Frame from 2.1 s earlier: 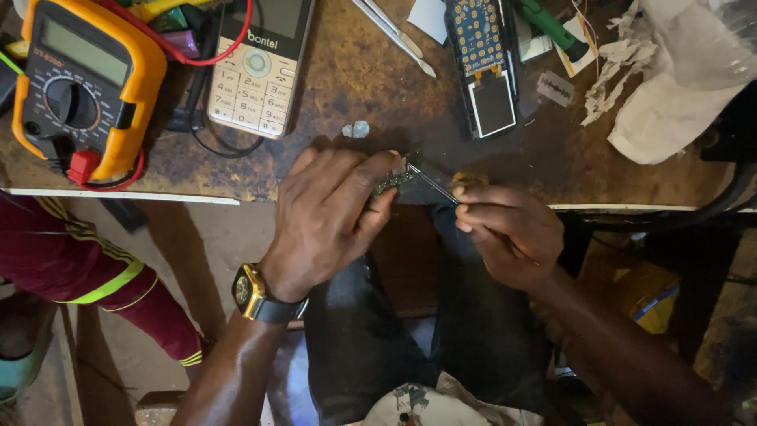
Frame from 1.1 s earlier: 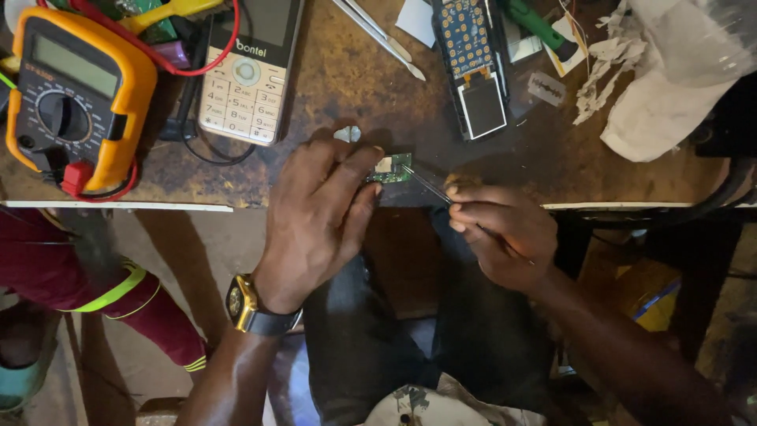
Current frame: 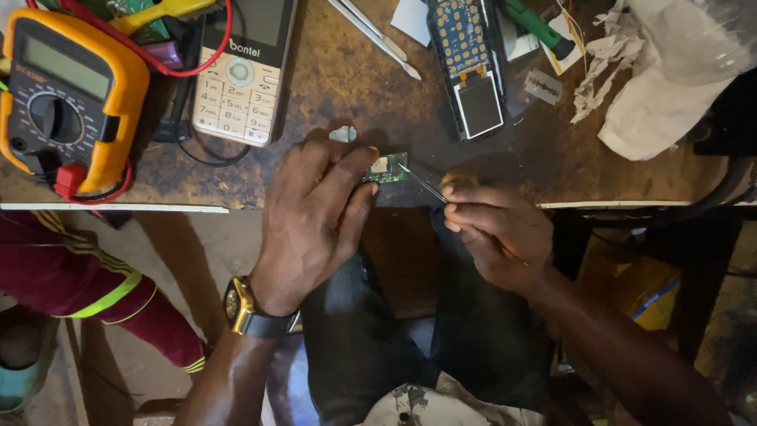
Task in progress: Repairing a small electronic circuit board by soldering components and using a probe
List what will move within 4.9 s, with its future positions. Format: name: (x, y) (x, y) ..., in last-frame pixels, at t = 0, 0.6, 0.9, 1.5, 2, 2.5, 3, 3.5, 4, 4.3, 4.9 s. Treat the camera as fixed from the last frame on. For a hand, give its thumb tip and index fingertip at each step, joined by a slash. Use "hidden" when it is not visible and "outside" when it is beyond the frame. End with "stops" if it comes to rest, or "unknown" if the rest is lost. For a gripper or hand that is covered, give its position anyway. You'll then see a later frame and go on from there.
small green circuit board: (386, 168) (385, 166) (386, 166) (386, 166) (386, 167) (384, 167) (384, 167) (386, 166) (383, 169) (352, 165) (350, 174)
black metal tweezers: (461, 215) (463, 219) (462, 216) (465, 216) (463, 216) (461, 216) (461, 215) (463, 216) (482, 206) (494, 201) (486, 206)
left hand: (370, 182)/(372, 156) (370, 183)/(372, 156) (370, 182)/(373, 154) (372, 183)/(375, 152) (373, 182)/(372, 155) (372, 183)/(372, 157) (371, 183)/(372, 155) (371, 182)/(373, 153) (367, 182)/(369, 163) (356, 191)/(329, 152) (357, 197)/(322, 163)
right hand: (454, 219)/(451, 215) (455, 226)/(451, 218) (452, 222)/(451, 214) (461, 223)/(454, 216) (457, 223)/(451, 214) (453, 222)/(450, 215) (453, 223)/(451, 213) (454, 224)/(453, 213) (473, 214)/(473, 203) (489, 209)/(488, 196) (477, 213)/(478, 199)

